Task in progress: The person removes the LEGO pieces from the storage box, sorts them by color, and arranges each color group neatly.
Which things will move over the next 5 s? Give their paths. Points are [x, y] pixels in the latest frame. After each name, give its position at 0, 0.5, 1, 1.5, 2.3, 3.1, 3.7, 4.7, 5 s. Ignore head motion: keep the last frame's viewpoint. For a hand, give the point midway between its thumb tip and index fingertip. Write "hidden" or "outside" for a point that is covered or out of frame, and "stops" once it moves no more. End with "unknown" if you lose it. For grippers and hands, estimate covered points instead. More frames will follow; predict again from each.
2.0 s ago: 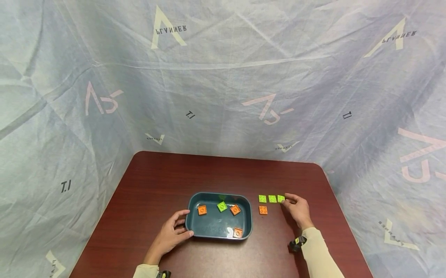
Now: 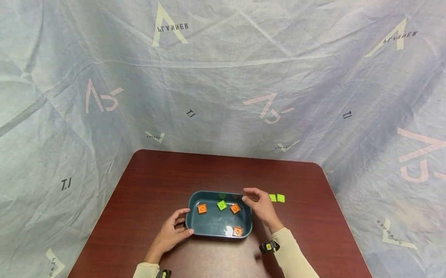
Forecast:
right hand: [243, 195] [233, 198] [219, 201] [211, 203] [205, 206] [200, 207] stops

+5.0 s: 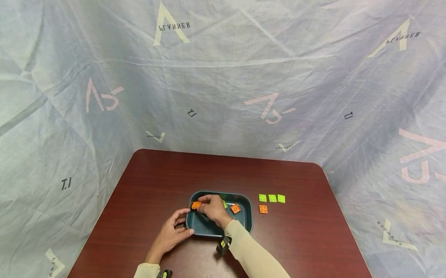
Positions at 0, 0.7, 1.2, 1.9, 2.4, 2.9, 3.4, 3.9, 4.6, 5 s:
orange square LEGO piece: [197, 205] [201, 201] [207, 198] [214, 197] [222, 195] [230, 193] [237, 195] [244, 197] [257, 202] [264, 204]
right hand: [198, 206] [203, 203] [208, 198] [216, 196] [223, 195] [232, 194] [239, 195] [246, 197] [259, 202] [266, 205]

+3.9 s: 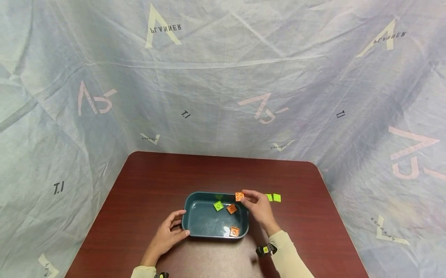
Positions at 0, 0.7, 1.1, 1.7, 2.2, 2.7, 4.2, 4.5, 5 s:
orange square LEGO piece: [240, 197] [253, 201] [260, 204] [268, 205] [270, 208] stops
right hand: [242, 196] [255, 201] [262, 204] [270, 205] [273, 207] [273, 208] [274, 205] [270, 202] [261, 201]

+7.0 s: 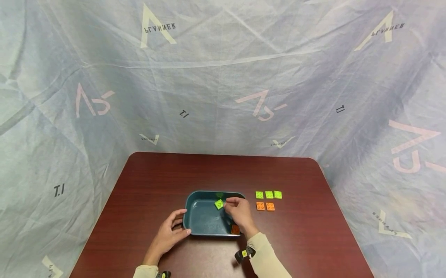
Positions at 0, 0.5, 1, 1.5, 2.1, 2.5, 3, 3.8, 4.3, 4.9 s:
lime green square LEGO piece: [220, 204] [220, 204] [218, 203] [215, 203] [209, 203] [202, 203] [199, 203] [195, 205] [194, 205] [200, 200]
right hand: [225, 203] [221, 208] [220, 206] [218, 204] [212, 205] [206, 205] [201, 205] [197, 207] [195, 205] [200, 199]

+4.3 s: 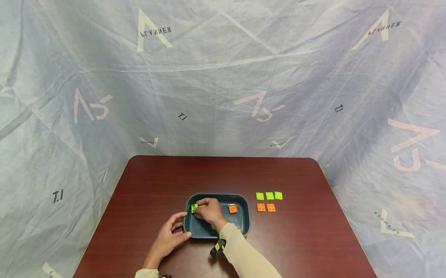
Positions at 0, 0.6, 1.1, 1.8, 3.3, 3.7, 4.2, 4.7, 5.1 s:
lime green square LEGO piece: [194, 208] [200, 202] [205, 198] [211, 197] [239, 194] [248, 193] [262, 193] [274, 192] [281, 191]
right hand: [195, 208] [200, 202] [205, 197] [211, 197] [240, 194] [250, 194] [265, 194] [276, 193] [284, 192]

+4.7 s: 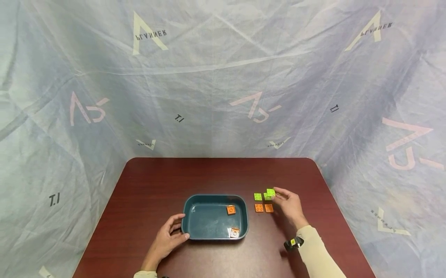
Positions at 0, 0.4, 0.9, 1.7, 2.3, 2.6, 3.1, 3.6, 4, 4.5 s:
lime green square LEGO piece: [271, 192] [278, 192] [284, 192] [287, 196] stops
right hand: [274, 193] [281, 192] [288, 193] [290, 196] [289, 196] [290, 196] [291, 194] [290, 192] [284, 192] [272, 192]

